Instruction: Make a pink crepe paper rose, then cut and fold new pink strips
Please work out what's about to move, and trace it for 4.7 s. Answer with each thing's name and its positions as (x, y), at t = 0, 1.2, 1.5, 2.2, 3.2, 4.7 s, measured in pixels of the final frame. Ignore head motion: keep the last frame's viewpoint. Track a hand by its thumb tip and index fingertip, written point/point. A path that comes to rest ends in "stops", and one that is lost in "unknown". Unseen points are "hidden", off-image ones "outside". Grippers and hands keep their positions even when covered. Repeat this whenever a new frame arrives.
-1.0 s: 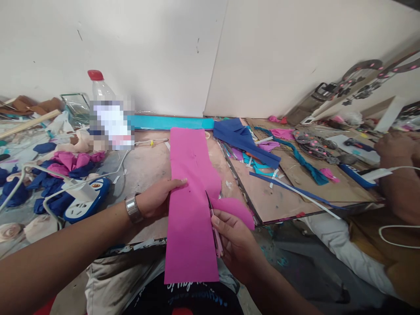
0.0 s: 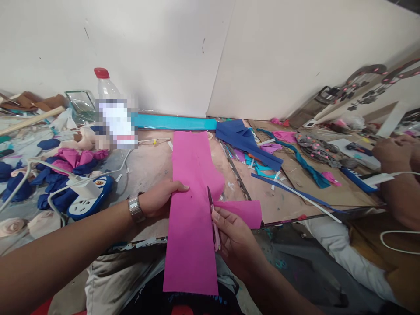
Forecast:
left hand: (191, 189)/(196, 192) (193, 182)/(196, 187) (192, 186)/(198, 191) (190, 180)/(195, 189) (186, 181)/(192, 185) (182, 189)/(199, 193)
right hand: (210, 212)/(202, 212) (213, 214)/(205, 221) (211, 214)/(204, 218) (210, 215)/(203, 221) (214, 213)/(206, 221) (210, 210)/(202, 221)

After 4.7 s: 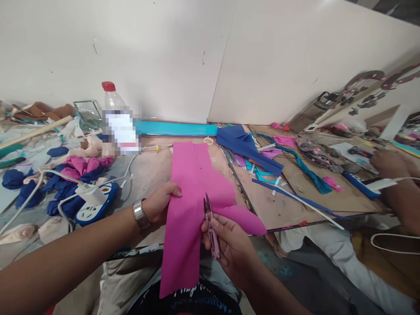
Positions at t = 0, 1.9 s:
pink crepe paper sheet: (188, 212) (180, 209)
pink-handled thread snips: (211, 225) (196, 226)
left hand: (183, 196)/(199, 199) (170, 170)/(189, 174)
right hand: (209, 217)/(202, 227) (195, 229)/(189, 220)

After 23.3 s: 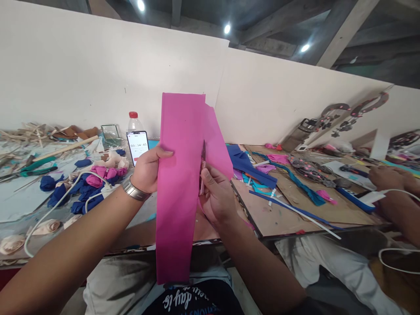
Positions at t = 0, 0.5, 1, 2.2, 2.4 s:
pink crepe paper sheet: (180, 182) (180, 183) (180, 186) (181, 190) (183, 191)
pink-handled thread snips: (203, 167) (202, 167) (204, 166) (208, 161) (210, 161)
right hand: (202, 169)/(197, 166) (201, 167)/(196, 161) (203, 166)/(198, 163) (208, 163)/(203, 158) (209, 162)/(203, 157)

